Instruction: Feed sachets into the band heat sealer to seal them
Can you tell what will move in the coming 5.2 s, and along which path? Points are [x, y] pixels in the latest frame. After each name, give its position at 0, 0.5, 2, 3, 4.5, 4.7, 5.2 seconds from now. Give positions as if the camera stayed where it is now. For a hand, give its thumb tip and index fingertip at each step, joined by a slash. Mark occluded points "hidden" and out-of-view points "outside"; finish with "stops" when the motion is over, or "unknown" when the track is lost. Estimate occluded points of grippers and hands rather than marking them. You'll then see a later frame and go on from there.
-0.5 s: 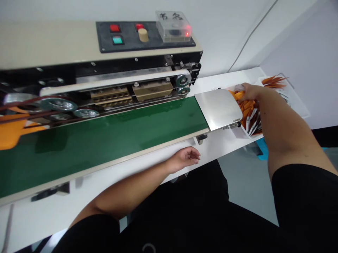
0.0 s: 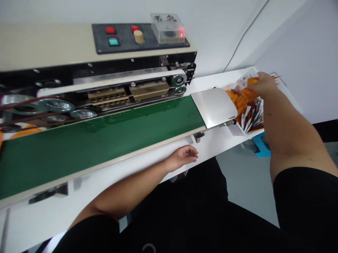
orange sachet: hidden hidden [200, 156] [209, 102] [141, 101] stops
stack of white sachets: [249, 80] hidden [189, 146] [194, 148] stops
left hand: [198, 160]/[196, 154] [197, 161]/[196, 154] [187, 152]/[186, 142] [190, 151]/[189, 143] stops

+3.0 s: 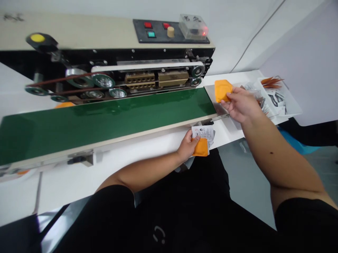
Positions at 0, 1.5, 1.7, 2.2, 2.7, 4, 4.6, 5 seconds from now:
orange sachet: [223, 91] [161, 88] [161, 88] [161, 88] [161, 88] [161, 88] hidden hidden
orange sachet: [201, 147] [200, 147] [201, 147] [201, 149] [234, 132] [178, 87] stops
white printed sachet: hidden hidden hidden hidden hidden hidden [204, 145] [223, 149]
right hand: [224, 94]/[225, 89] [203, 151]/[210, 143] [202, 148]/[210, 139] [202, 149]/[208, 136] [235, 129]/[236, 129] [218, 136]/[220, 136] [203, 148]/[206, 150] [225, 152]/[227, 152]

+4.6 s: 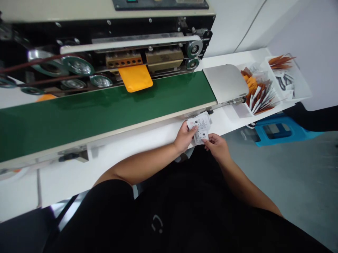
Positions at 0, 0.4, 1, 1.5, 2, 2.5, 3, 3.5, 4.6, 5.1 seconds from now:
white printed sachet: [202, 136] [223, 139] [211, 73] [202, 65] [180, 70] [180, 70] [180, 70] [180, 70] [180, 70] hidden
white printed sachet: hidden hidden hidden hidden hidden hidden hidden [209, 125] [214, 71] [191, 65]
left hand: [198, 125]/[194, 122] [198, 124]/[193, 121] [198, 125]/[195, 122] [198, 125]/[196, 121] [199, 124]/[195, 122] [204, 130]/[199, 126] [205, 131]/[199, 129] [205, 131]/[200, 129] stops
right hand: [202, 139]/[205, 141] [225, 142]/[226, 142] [217, 80]/[220, 80] [206, 72]/[212, 73] [212, 94]/[213, 91] [207, 133]/[212, 126] [211, 131]/[214, 127] [213, 128]/[216, 129] [225, 76]/[231, 74] [202, 71]/[210, 66]

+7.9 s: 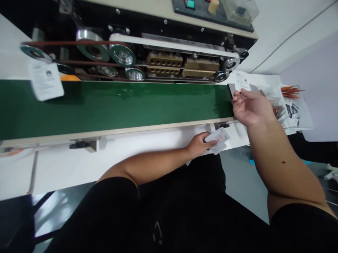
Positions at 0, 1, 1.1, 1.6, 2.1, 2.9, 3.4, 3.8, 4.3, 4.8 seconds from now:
stack of white sachets: [218, 140] [219, 140] [220, 141] [219, 150] hidden hidden hidden hidden hidden hidden
white printed sachet: [242, 82] [199, 79] [199, 79] [199, 79] [199, 79] [199, 79] [199, 79] hidden hidden hidden
white printed sachet: hidden hidden hidden [219, 147] [219, 122] [221, 80] [195, 79] stops
white printed sachet: hidden hidden hidden hidden [218, 150] [217, 149] [216, 139] [221, 141] [229, 142] [245, 80]
left hand: [219, 142]/[215, 141] [219, 142]/[212, 141] [219, 143]/[212, 141] [223, 152]/[214, 149] [220, 146]/[212, 147] [219, 144]/[212, 146] [217, 137]/[213, 133] [218, 142]/[217, 139] [219, 145]/[218, 134] [213, 140]/[214, 135]
right hand: [238, 88]/[241, 91] [233, 140]/[234, 136] [232, 141]/[232, 136] [229, 146]/[227, 145] unknown

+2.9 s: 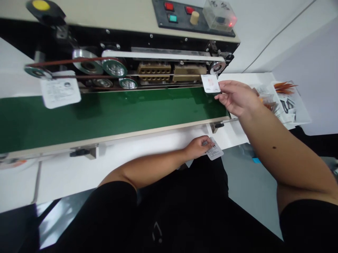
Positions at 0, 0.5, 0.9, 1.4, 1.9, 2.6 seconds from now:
white printed sachet: [210, 83] [186, 84] stops
white printed sachet: [213, 149] [211, 139] [216, 141] [223, 142] [233, 82] [207, 83]
left hand: [215, 144]/[209, 146] [212, 138]/[209, 133] [213, 142]/[213, 139] [214, 145]/[213, 134] [209, 140]/[210, 135] [209, 140]/[210, 135]
right hand: [218, 87]/[221, 85] [229, 132]/[228, 130] [232, 132]/[226, 137] [227, 144]/[227, 141] [235, 88]/[240, 90] [221, 88]/[221, 92]

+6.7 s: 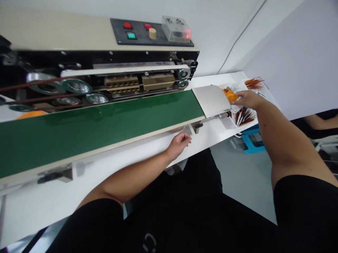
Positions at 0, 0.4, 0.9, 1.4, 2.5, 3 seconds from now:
bunch of orange sachets: [231, 96] [219, 110] [200, 134] [187, 134] [188, 137] [189, 137]
white printed sachet: hidden hidden [194, 144] [191, 145] [208, 138] [223, 122]
left hand: [191, 140]/[189, 140] [192, 141]/[190, 141] [196, 146]/[194, 136] [189, 136]/[188, 136] stops

